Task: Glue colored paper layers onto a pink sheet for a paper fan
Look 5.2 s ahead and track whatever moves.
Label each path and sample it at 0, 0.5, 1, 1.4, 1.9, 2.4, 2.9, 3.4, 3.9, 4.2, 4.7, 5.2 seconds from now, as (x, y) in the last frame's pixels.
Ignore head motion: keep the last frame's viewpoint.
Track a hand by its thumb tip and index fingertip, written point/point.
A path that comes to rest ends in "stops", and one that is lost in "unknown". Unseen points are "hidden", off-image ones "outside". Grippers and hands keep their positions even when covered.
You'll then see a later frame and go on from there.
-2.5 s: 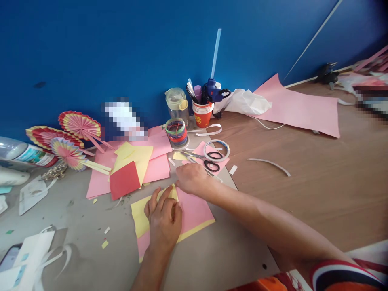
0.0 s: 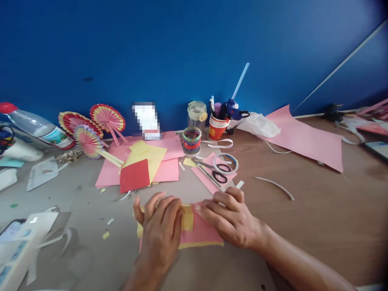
pink sheet with yellow paper layers: (187, 228) (187, 211) (178, 213) (174, 226) (169, 224) (167, 224) (177, 221) (181, 222) (173, 219) (171, 221) (167, 224) (166, 224)
left hand: (176, 209)/(181, 202) (174, 222)/(182, 220) (167, 203)/(178, 197) (163, 187)/(172, 181) (201, 221)/(197, 203) (203, 223)/(197, 204) (196, 217)/(191, 206) (172, 203)/(175, 204) (180, 225)/(191, 218) (187, 224)/(193, 216) (180, 211)/(182, 197) (181, 212)/(182, 197)
right hand: (210, 216)/(194, 212) (217, 215)/(207, 217) (200, 197)/(193, 191) (188, 188)/(184, 184) (189, 182)/(184, 182) (177, 187)/(171, 187) (186, 184)/(182, 186) (188, 188)/(183, 189) (186, 192)/(183, 191) (189, 191)/(183, 190) (190, 194)/(185, 192) (192, 194)/(189, 191)

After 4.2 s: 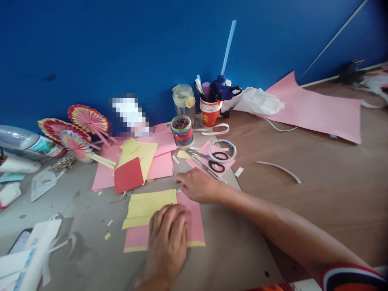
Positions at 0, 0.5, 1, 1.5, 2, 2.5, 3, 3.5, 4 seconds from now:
left hand: (182, 221)/(188, 212) (176, 207)/(178, 193) (177, 207)/(178, 192) (178, 207)/(178, 193) (178, 207)/(178, 194) (177, 207)/(178, 194) stops
right hand: (183, 186)/(179, 185) (185, 189)/(181, 187) (188, 188)/(185, 185) (192, 188)/(189, 186) (194, 188)/(193, 185) (198, 181)/(199, 184) (196, 186)/(198, 185) (200, 196)/(192, 194) (202, 189)/(199, 188)

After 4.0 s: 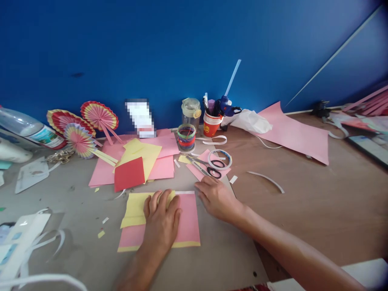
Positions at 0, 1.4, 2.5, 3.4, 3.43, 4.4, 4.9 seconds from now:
pink sheet with yellow paper layers: (160, 221) (156, 211) (158, 219) (159, 224) (159, 225) (173, 206) (175, 204)
white tape backing strip: (185, 192) hidden (169, 188) hidden hidden (153, 193) (134, 215)
left hand: (176, 206)/(179, 197) (173, 185)/(179, 186) (171, 196)/(180, 196) (172, 194)/(180, 197) (172, 194)/(179, 197) (139, 200)/(141, 204) (131, 219)/(131, 226)
right hand: (201, 192)/(197, 191) (181, 184)/(180, 188) (184, 193)/(176, 201) (185, 193)/(178, 201) (185, 194)/(178, 201) (192, 177)/(196, 179) (195, 173)/(198, 173)

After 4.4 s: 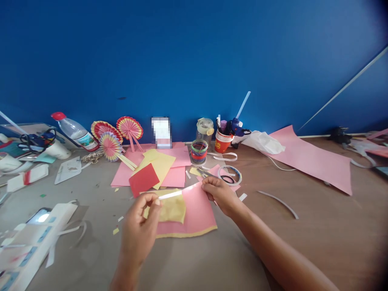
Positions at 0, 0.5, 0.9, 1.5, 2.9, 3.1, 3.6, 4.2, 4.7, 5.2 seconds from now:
pink sheet with yellow paper layers: (184, 213) (185, 211) (184, 214) (185, 217) (185, 222) (186, 221) (189, 220) (185, 218) (182, 218) (182, 218)
white tape backing strip: (170, 195) (153, 212) (158, 208) stops
left hand: (157, 200)/(158, 204) (148, 216)/(147, 223) (166, 192)/(166, 188) (180, 188)/(181, 192) (184, 195)/(190, 195) (185, 194)/(190, 190) (189, 206)/(190, 202) (182, 200)/(182, 204) (179, 194)/(177, 200) (177, 192)/(174, 199)
right hand: (203, 187)/(206, 190) (206, 184)/(209, 185) (205, 187)/(205, 188) (204, 188)/(204, 188) (201, 211)/(192, 205) (200, 211)/(192, 202) (200, 211)/(192, 203) (200, 214)/(190, 199) (200, 213)/(190, 199) (200, 211)/(190, 198)

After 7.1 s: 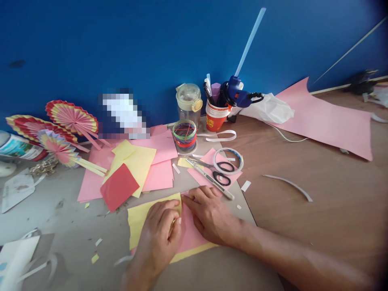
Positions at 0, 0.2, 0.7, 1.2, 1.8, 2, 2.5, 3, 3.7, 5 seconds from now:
pink sheet with yellow paper layers: (182, 230) (182, 230) (183, 231) (184, 230) (180, 226) (180, 226) (180, 225) (176, 226) (172, 222) (167, 222)
left hand: (173, 217)/(179, 222) (173, 219)/(180, 224) (173, 217)/(180, 223) (176, 218)/(182, 221) (190, 225)/(184, 199) (192, 226)/(183, 200) (192, 222)/(179, 194) (198, 231)/(184, 198) (201, 238)/(187, 200) (160, 214)/(167, 205)
right hand: (195, 214)/(181, 200) (195, 214)/(182, 201) (196, 212)/(181, 198) (196, 212)/(182, 198) (195, 211)/(182, 198) (195, 211)/(182, 197) (194, 211)/(181, 196) (197, 211)/(181, 198) (212, 183)/(201, 182) (193, 207)/(185, 201)

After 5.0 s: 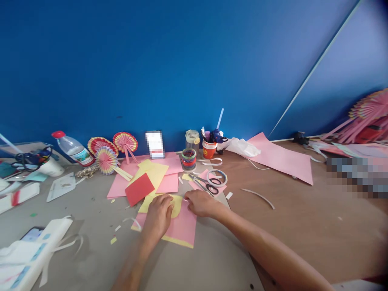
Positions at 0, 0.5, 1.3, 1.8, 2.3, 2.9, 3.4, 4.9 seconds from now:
pink sheet with yellow paper layers: (171, 220) (175, 227) (178, 229) (172, 230) stops
small yellow paper strip: (186, 177) (186, 177) (186, 177) (185, 183) (184, 192) (189, 199) (190, 207) (190, 209)
left hand: (169, 204)/(174, 200) (172, 211)/(174, 208) (176, 198)/(180, 195) (167, 194)/(171, 195) (180, 195)/(183, 201) (180, 200)/(178, 210) (178, 207)/(179, 212) (180, 207)/(179, 212)
right hand: (192, 205)/(187, 202) (199, 189)/(193, 183) (198, 178)/(195, 182) (184, 175)/(183, 177) (184, 197)/(181, 199) (197, 193)/(194, 188) (200, 202)/(196, 195) (202, 203)/(197, 196)

